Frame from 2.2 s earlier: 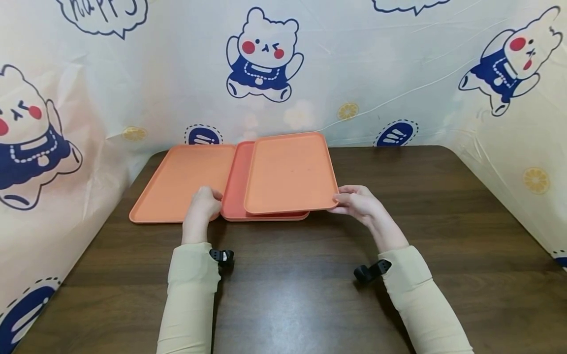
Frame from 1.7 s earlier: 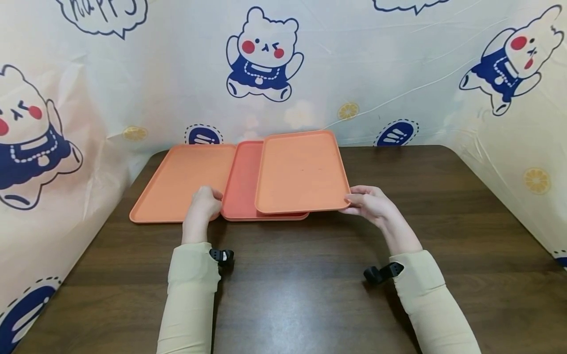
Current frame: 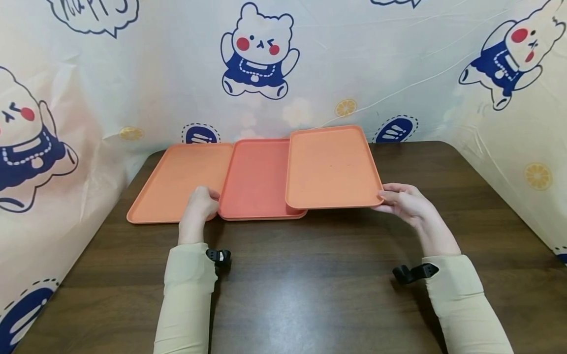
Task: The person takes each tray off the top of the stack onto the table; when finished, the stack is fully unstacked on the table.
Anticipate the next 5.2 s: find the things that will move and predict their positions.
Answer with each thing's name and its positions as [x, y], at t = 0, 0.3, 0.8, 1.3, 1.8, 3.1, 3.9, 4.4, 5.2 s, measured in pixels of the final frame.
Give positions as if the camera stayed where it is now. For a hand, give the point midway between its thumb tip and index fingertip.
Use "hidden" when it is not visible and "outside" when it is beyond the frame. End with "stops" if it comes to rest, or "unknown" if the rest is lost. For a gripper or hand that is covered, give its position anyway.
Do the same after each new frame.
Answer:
orange plastic tray: [331, 168] [337, 168] [348, 168] [352, 172] [352, 175] [349, 176] stops
right hand: [367, 192] [373, 191] [385, 193] [391, 193] [390, 193] [386, 194] [385, 196] stops

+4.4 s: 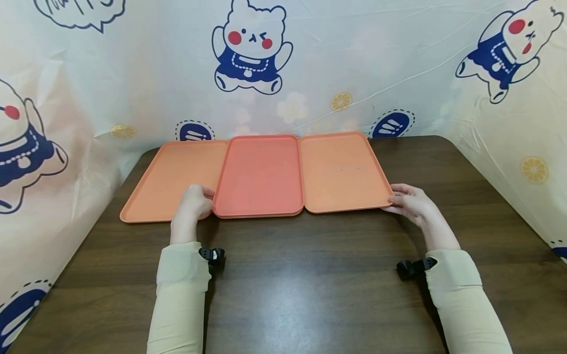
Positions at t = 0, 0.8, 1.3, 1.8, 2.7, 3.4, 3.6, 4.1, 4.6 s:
right hand: [381, 191] [381, 195] [380, 197] [380, 195] [376, 182] [358, 175] [353, 174] [342, 172] [329, 173]

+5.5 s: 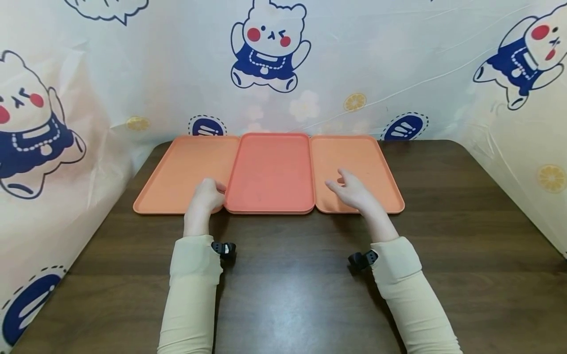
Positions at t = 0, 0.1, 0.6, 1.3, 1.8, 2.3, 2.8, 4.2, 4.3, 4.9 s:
right hand: [325, 174] [323, 174] [314, 175] [308, 177] [305, 181] [302, 188] [307, 197] [306, 189] stops

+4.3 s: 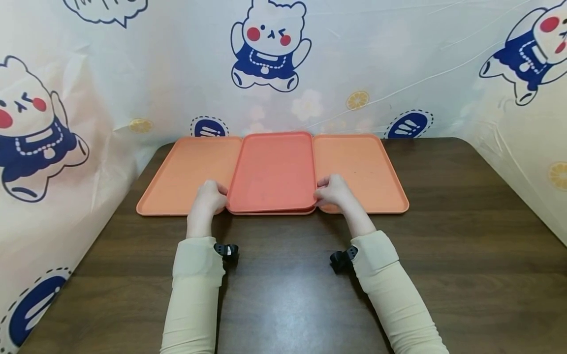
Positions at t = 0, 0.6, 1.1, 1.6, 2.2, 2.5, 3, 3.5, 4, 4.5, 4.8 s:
coral red plastic tray: [274, 171] [274, 171] [274, 170] [275, 170] [275, 169] [276, 168] [277, 167] [281, 167] [285, 166] [293, 168] [298, 170]
right hand: [307, 190] [304, 192] [303, 195] [305, 188] [309, 183] [310, 182] [310, 182] [313, 182] [318, 181] [326, 184] [334, 184]

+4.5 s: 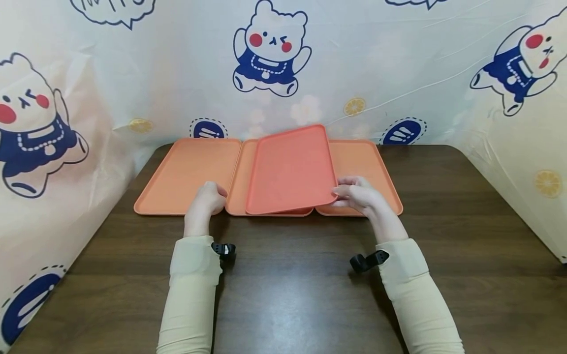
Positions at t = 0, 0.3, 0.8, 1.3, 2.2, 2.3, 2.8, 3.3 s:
coral red plastic tray: [292, 170] [297, 172] [304, 171] [313, 171] [332, 170] [334, 169] [347, 170] [356, 172]
right hand: [324, 186] [332, 186] [339, 187] [348, 189] [371, 189] [372, 189] [382, 193] [392, 196]

